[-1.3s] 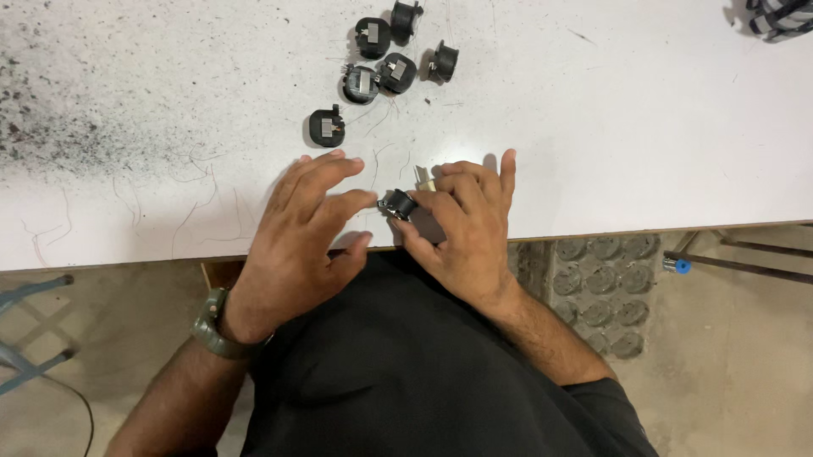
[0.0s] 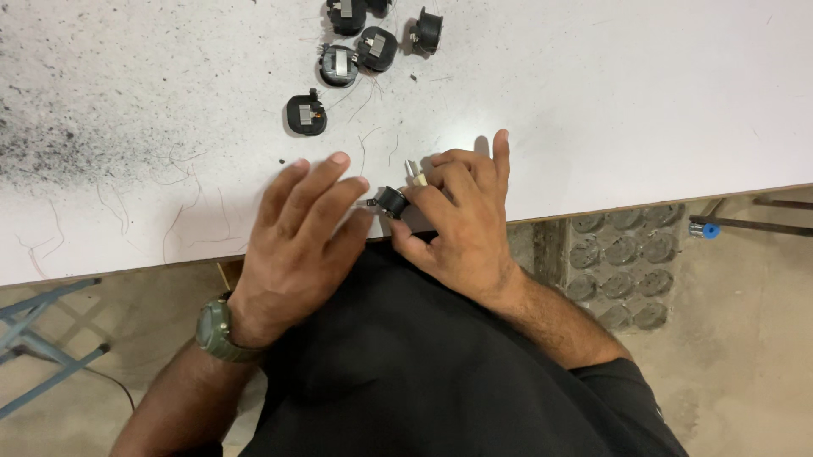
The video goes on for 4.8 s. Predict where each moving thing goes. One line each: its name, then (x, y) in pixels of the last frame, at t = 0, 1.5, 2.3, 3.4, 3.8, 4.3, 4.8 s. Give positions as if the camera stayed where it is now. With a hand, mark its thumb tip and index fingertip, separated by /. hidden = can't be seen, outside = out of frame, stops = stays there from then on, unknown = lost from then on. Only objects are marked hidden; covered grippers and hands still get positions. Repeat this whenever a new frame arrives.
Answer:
black plastic coil bobbin: (390, 202) (421, 157) (463, 94) stops
black plastic coil bobbin: (305, 114) (305, 114) hidden (388, 201) (387, 198) (386, 199) (393, 198)
small cream-handled snips: (417, 176) (454, 190) (412, 164) (406, 220) (402, 230) (419, 222) (421, 173)
left hand: (370, 220)/(367, 209) (365, 169)/(339, 153) (375, 204)/(384, 182) (386, 214)/(382, 215) (379, 214)/(372, 217) (376, 215)/(364, 204) (373, 205)/(370, 200)
right hand: (395, 227)/(407, 195) (440, 183)/(442, 173) (394, 215)/(406, 178) (408, 231)/(412, 227) (404, 234)/(406, 239) (411, 228)/(407, 230) (397, 214)/(407, 183)

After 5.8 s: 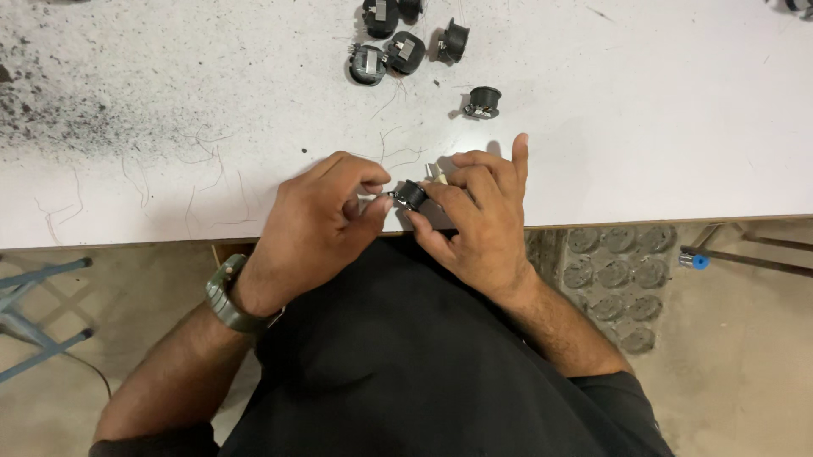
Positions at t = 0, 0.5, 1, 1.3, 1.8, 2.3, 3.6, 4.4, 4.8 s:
small cream-handled snips: (436, 174) (437, 176) (445, 203) (426, 221) (423, 223) (418, 219) (422, 216) (428, 219) (429, 222)
right hand: (414, 216)/(426, 189) (417, 218)/(426, 188) (444, 225)/(443, 214) (421, 229)/(430, 220) (415, 229)/(422, 224) (413, 229)/(417, 226) (423, 229)/(424, 222) stops

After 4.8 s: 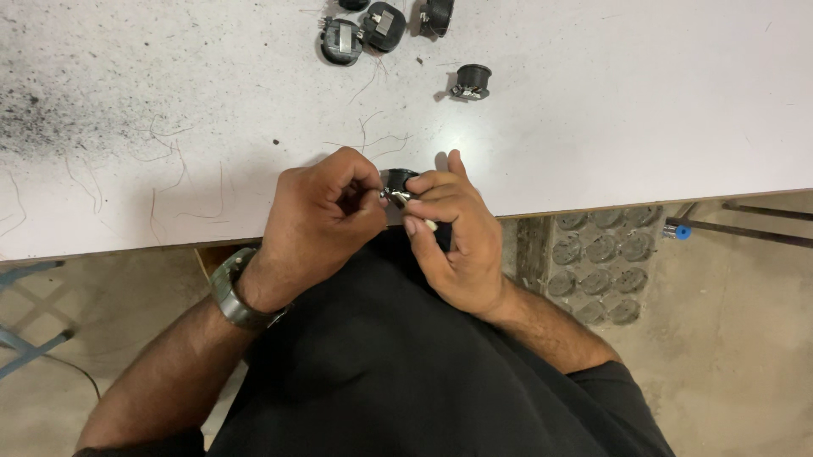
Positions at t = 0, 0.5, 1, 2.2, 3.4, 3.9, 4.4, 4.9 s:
black plastic coil bobbin: (399, 183) (399, 183) (492, 87) stops
black plastic coil bobbin: (342, 41) (342, 41) (353, 52) (399, 183) (400, 179) (400, 180) (394, 180) (401, 180)
small cream-handled snips: (417, 213) (412, 206) (486, 125) (422, 156) (416, 210) (412, 209) (404, 212) (431, 198)
left hand: (376, 195)/(373, 188) (378, 194)/(375, 192) (368, 73)/(342, 21) (382, 199)/(384, 188) (383, 202)/(380, 194) (388, 201)/(388, 197) (377, 197)/(375, 193) (372, 200)/(360, 167)
right hand: (413, 220)/(414, 214) (412, 216)/(415, 211) (493, 149)/(482, 132) (400, 203)/(411, 173) (412, 213)/(418, 206) (411, 215)/(415, 207) (406, 218)/(408, 221) (421, 206)/(422, 204)

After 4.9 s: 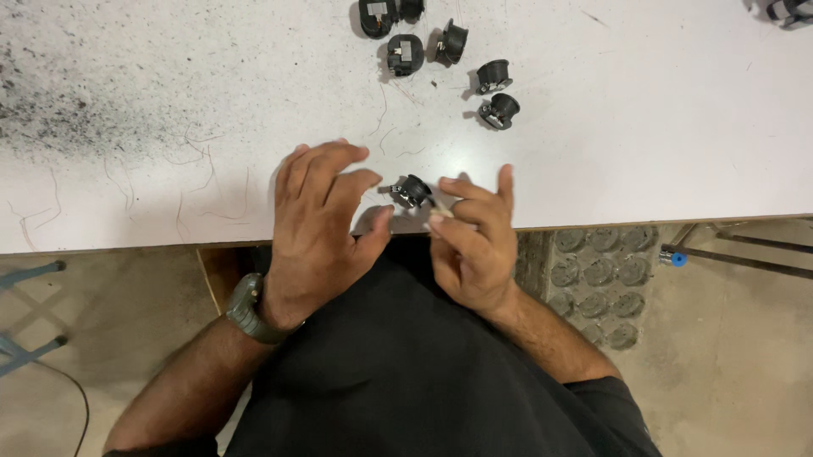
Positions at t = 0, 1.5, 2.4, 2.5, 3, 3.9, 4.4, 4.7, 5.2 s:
black plastic coil bobbin: (412, 192) (408, 200) (417, 204) (435, 196) (511, 122) stops
black plastic coil bobbin: (451, 43) (451, 43) (451, 43) (451, 43) (452, 107) (408, 188) stops
small cream-handled snips: (440, 209) (442, 176) (425, 224) (438, 215) (494, 156) (454, 193) (416, 213) (415, 213) (417, 221)
left hand: (383, 210)/(375, 178) (386, 212)/(375, 207) (403, 215)/(392, 215) (425, 208)/(410, 204) (452, 123)/(457, 70) (390, 209)/(390, 203) (391, 207)/(387, 206) (390, 198)/(394, 196) (395, 202)/(395, 203)
right hand: (429, 218)/(431, 215) (419, 222)/(430, 193) (422, 232)/(428, 229) (433, 218)/(439, 216) (490, 183)/(483, 164) (436, 217)/(439, 207) (417, 219)/(421, 213) (414, 217)/(418, 213) (409, 225)/(413, 217)

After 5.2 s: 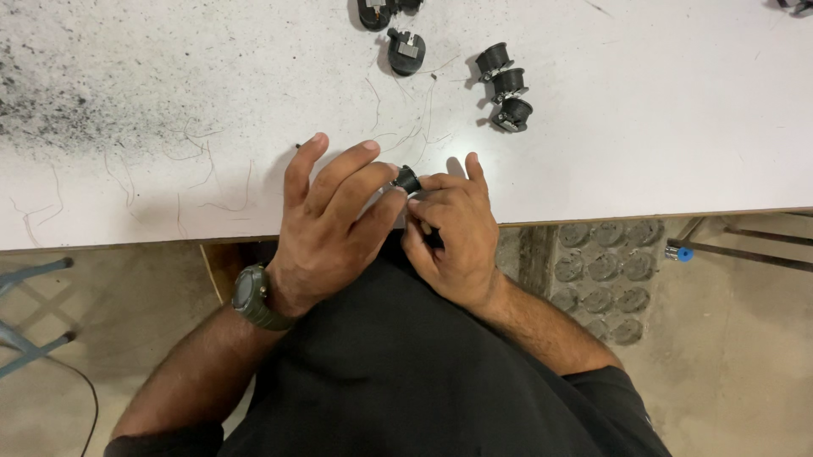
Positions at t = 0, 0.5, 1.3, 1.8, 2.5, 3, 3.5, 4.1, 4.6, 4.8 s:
black plastic coil bobbin: (405, 179) (400, 180) (401, 180) (403, 180) (404, 182) (407, 185) (407, 192) (420, 197) (423, 197) (433, 188)
small cream-handled snips: (418, 216) (416, 216) (414, 217) (405, 217) (453, 186) (431, 159) (428, 164) (430, 222) (433, 218) (440, 210)
left hand: (396, 197)/(396, 198) (377, 200)/(375, 198) (387, 195)/(387, 193) (383, 200)/(380, 191) (376, 195)/(371, 170) (380, 190)/(378, 185) (388, 193)/(387, 183) (401, 208)/(390, 204) (402, 208)/(389, 206) (418, 194)/(404, 190)
right hand: (410, 220)/(414, 212) (408, 216)/(412, 209) (408, 217)/(410, 210) (405, 222)/(410, 222) (453, 206)/(438, 192) (400, 203)/(416, 173) (400, 213)/(416, 181) (426, 226)/(432, 222) (433, 225)/(433, 224) (440, 212)/(441, 208)

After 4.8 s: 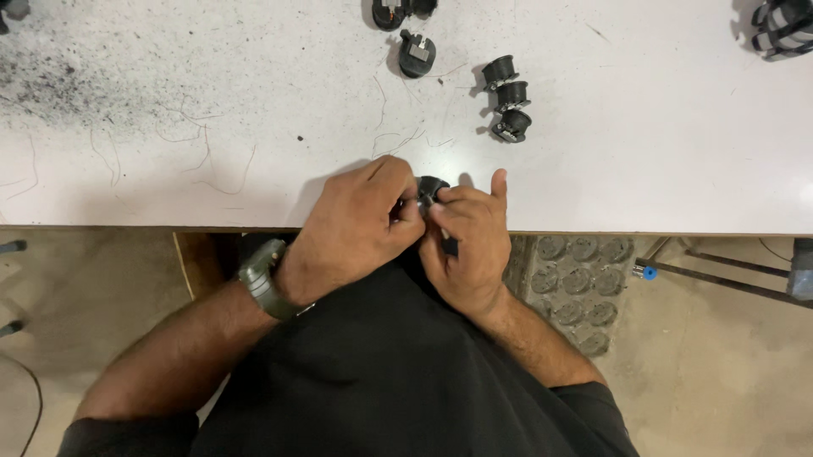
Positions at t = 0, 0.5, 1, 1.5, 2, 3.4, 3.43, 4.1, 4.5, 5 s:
black plastic coil bobbin: (432, 190) (506, 142) stops
black plastic coil bobbin: (417, 55) (407, 92) (390, 187) (390, 187) (391, 187) (393, 184) (392, 184) (406, 213) (395, 207) (396, 212)
small cream-handled snips: (434, 213) (464, 164) (426, 163) (422, 168) (406, 218) (399, 206) (398, 205) (439, 190) (421, 186) (418, 195)
left hand: (415, 196)/(403, 191) (415, 110)/(393, 83) (374, 214)/(373, 152) (375, 205)/(371, 195) (376, 208)/(370, 197) (374, 206)/(377, 196) (373, 205)/(375, 196) (366, 204)/(371, 189) (371, 204)/(364, 196) (389, 211)/(385, 210)
right hand: (434, 215)/(437, 211) (454, 199)/(445, 175) (389, 222)/(407, 171) (389, 208)/(409, 183) (400, 221)/(407, 214) (403, 211)/(399, 219) (402, 211)/(400, 218) (396, 226)/(420, 201) (388, 220)/(407, 195) (380, 223)/(402, 201)

